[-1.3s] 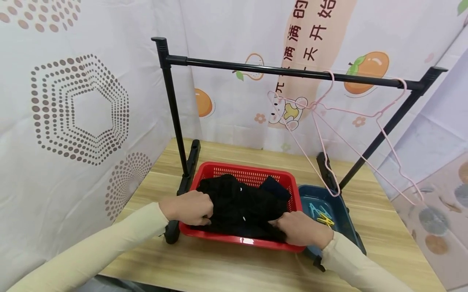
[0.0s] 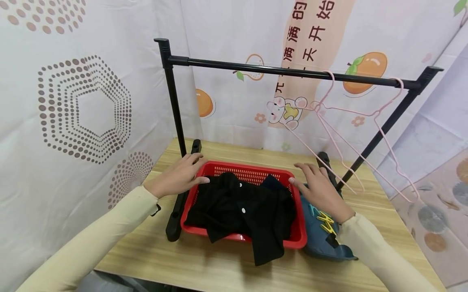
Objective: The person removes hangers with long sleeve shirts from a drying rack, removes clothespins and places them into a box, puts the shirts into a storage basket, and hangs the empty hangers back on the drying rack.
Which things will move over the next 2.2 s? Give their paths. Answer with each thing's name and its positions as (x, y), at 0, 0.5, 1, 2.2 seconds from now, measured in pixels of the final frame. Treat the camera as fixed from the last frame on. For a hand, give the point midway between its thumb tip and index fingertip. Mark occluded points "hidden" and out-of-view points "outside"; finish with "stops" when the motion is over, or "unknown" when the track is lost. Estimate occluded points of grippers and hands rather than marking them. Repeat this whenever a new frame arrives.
left hand: (206, 171) (207, 166) (208, 168) (204, 234)
right hand: (293, 173) (295, 168) (257, 248) (274, 214)

